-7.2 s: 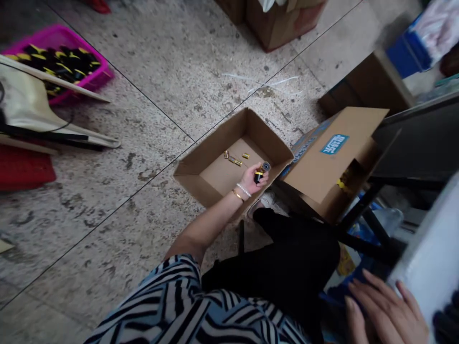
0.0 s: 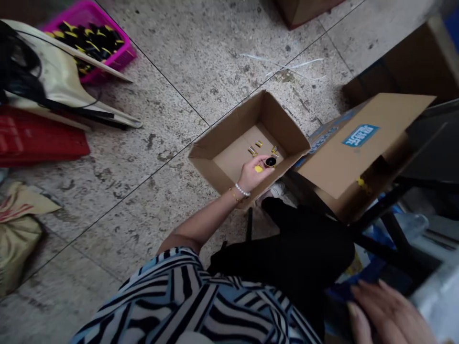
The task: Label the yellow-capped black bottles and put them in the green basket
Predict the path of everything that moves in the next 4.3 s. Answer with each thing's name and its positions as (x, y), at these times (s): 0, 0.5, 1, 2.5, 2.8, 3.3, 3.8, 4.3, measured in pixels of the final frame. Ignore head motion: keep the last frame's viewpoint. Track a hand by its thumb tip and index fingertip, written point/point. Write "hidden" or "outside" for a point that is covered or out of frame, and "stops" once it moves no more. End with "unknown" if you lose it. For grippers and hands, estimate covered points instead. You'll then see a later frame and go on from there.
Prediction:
black bottle with yellow label: (268, 163) outside outside outside (312, 343) outside outside outside
small black and yellow cap piece: (259, 169) hidden hidden (321, 340) outside outside outside outside
left hand: (274, 169)/(270, 160) outside unknown

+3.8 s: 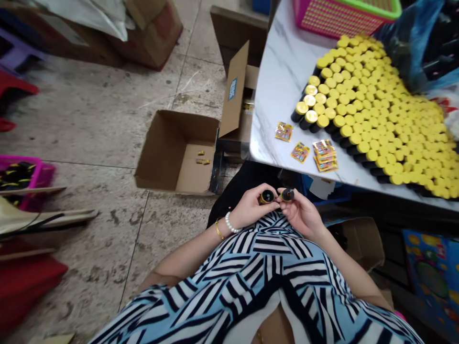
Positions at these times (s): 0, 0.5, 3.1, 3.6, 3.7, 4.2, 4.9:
black bottle with yellow label: (266, 197) (290, 193) (306, 139) (307, 140) (307, 139) (307, 173) (291, 206)
small black and yellow cap piece: (288, 195) (326, 196) (321, 137) (321, 136) (322, 137) (322, 169) (298, 199)
left hand: (279, 204)/(277, 197) (305, 206)/(300, 198) (326, 148)/(327, 131) (326, 148)/(328, 132) (326, 148)/(327, 132) (324, 186)/(332, 163) (295, 209)/(298, 196)
right hand: (291, 189)/(280, 189) (336, 193)/(326, 184) unknown

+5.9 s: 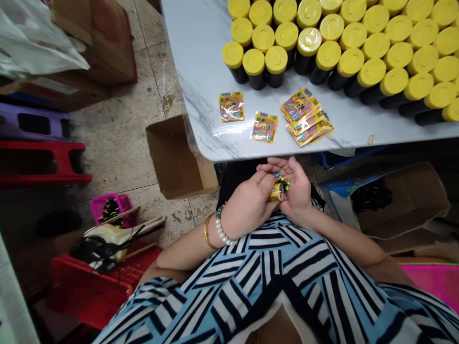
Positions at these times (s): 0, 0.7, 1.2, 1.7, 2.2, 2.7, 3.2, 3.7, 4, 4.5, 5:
black bottle with yellow label: (275, 192) (268, 199) (267, 190) (250, 191) (263, 192) (261, 190) (254, 202) (253, 201) (256, 200) (257, 199) (259, 196)
small black and yellow cap piece: (284, 187) (280, 192) (280, 184) (261, 180) (272, 187) (274, 185) (263, 194) (267, 196) (269, 196) (270, 195) (272, 192)
handful of small colorful beads: (283, 181) (283, 184) (282, 179) (281, 179) (279, 188) (279, 184) (271, 186) (272, 190) (274, 188) (275, 189) (269, 186)
left hand: (276, 195)/(280, 186) (275, 197)/(284, 187) (282, 194)/(279, 180) (264, 191)/(263, 175) (270, 193)/(272, 185) (274, 192)/(275, 182) (263, 204)/(264, 191) (269, 203)/(264, 193) (269, 203)/(265, 194) (273, 201)/(268, 195) (274, 199)/(269, 191)
right hand: (292, 155)/(272, 162) (294, 152)/(272, 163) (293, 155)/(265, 165) (289, 156)/(273, 158) (283, 161)/(258, 167) (273, 164)/(256, 168) (275, 163)/(250, 170) (286, 162)/(253, 171) (288, 162)/(256, 169) (289, 164)/(256, 170) (281, 167)/(255, 176)

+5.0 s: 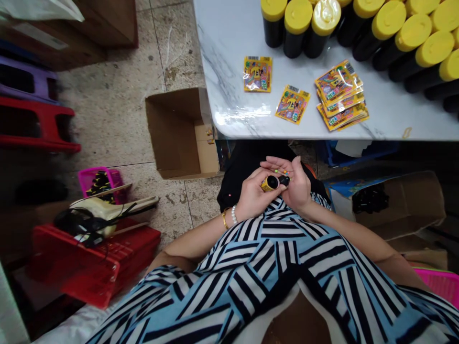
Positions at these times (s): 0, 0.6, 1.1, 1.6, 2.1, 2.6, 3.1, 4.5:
black bottle with yellow label: (270, 183) (254, 183) (251, 186) (246, 179) (253, 185) (260, 196) (245, 190) (256, 197)
small black and yellow cap piece: (284, 180) (267, 177) (262, 181) (263, 175) (280, 187) (275, 189) (256, 180) (268, 190)
handful of small colorful beads: (282, 173) (282, 176) (279, 181) (286, 177) (281, 179) (285, 185) (280, 182) (277, 184)
left hand: (286, 187)/(280, 179) (267, 185)/(264, 174) (262, 187)/(261, 179) (265, 184)/(263, 171) (266, 188)/(267, 177) (269, 194)/(280, 185) (255, 188)/(260, 174) (266, 197)/(272, 187)
right hand: (298, 154)/(269, 160) (289, 155)/(266, 160) (283, 159)/(259, 167) (287, 158)/(267, 159) (284, 160)/(263, 162) (282, 163)/(260, 167) (290, 156)/(260, 162) (285, 162)/(259, 170)

